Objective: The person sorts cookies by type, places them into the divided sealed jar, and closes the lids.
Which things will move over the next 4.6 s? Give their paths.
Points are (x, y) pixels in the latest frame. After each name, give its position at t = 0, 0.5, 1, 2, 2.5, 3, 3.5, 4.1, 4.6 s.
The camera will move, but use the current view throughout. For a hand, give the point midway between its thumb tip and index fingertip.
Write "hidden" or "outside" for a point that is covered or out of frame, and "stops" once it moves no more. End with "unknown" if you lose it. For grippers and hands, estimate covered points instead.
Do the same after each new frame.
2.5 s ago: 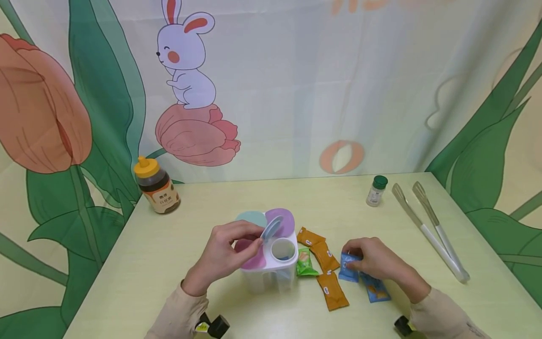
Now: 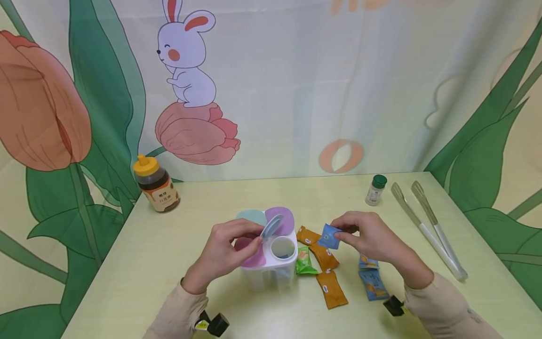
small blue cookie packet: (330, 236) (324, 233) (319, 230) (299, 231) (293, 231) (289, 234) (285, 237) stops
right hand: (328, 228) (323, 227) (318, 222) (301, 221) (295, 222) (291, 224) (287, 226) (284, 229) (283, 232)

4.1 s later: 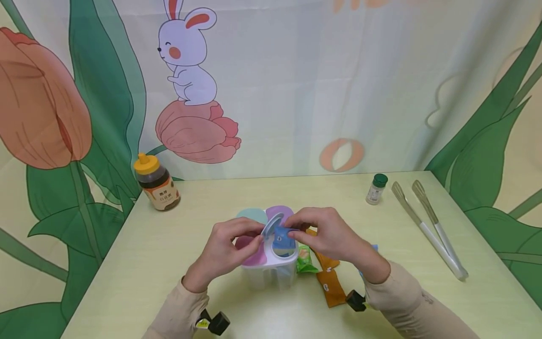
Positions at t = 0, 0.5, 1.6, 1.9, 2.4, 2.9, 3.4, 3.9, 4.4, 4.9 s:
right hand: (285, 228) (285, 231) (285, 244) (285, 240) (291, 233) (299, 232) (307, 231) (318, 230) (325, 229) (334, 231)

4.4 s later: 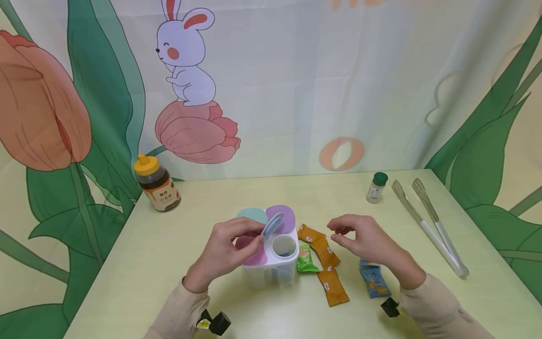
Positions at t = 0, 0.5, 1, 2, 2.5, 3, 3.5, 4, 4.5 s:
small blue cookie packet: (367, 262) (367, 262) (367, 262) (367, 262) (368, 253) (367, 253) (366, 252) (365, 248) (363, 245)
right hand: (325, 228) (334, 230) (343, 231) (352, 236) (354, 241) (355, 243) (355, 242) (353, 238) (353, 234)

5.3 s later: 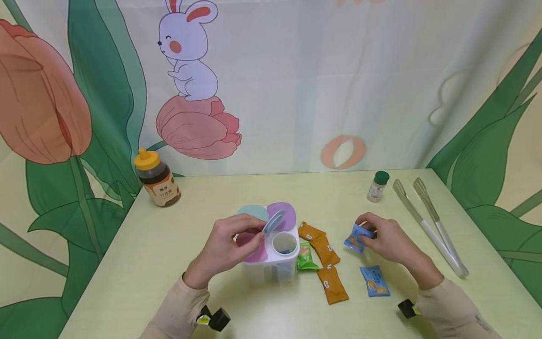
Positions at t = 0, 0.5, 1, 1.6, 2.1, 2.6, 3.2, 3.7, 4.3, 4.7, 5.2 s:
small blue cookie packet: (358, 238) (355, 235) (351, 232) (346, 230) (338, 228) (328, 225) (319, 223) (311, 224) (303, 224) (299, 225) (295, 226)
right hand: (351, 227) (348, 226) (345, 224) (339, 219) (334, 215) (326, 214) (316, 213) (310, 213) (302, 214) (299, 216) (295, 218)

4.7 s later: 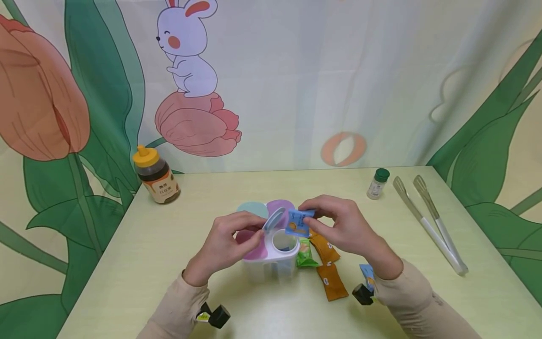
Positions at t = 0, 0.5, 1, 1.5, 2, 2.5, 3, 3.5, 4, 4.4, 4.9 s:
small blue cookie packet: (299, 223) (295, 224) (291, 225) (288, 227) (286, 228) (286, 232) (285, 235) (284, 243) (283, 242) hidden hidden
right hand: (299, 214) (295, 216) (291, 217) (289, 219) (287, 219) (287, 222) (286, 225) (288, 226) (286, 235) (288, 241) (291, 233)

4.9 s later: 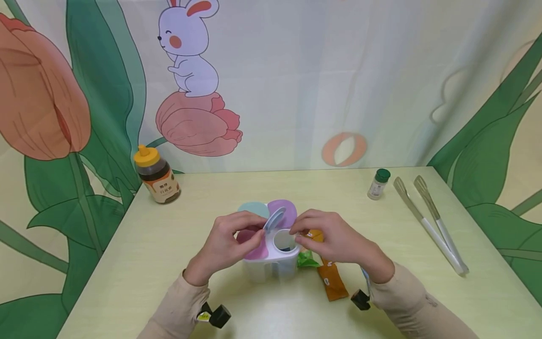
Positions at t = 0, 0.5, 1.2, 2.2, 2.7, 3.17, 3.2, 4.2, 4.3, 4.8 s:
small blue cookie packet: (366, 276) (366, 276) (366, 276) (366, 276) (366, 276) (366, 276) (366, 276) (378, 277) (378, 278) (377, 281)
right hand: (292, 233) (304, 231) (319, 233) (338, 240) (348, 245) (353, 248) (353, 248) (358, 262) stops

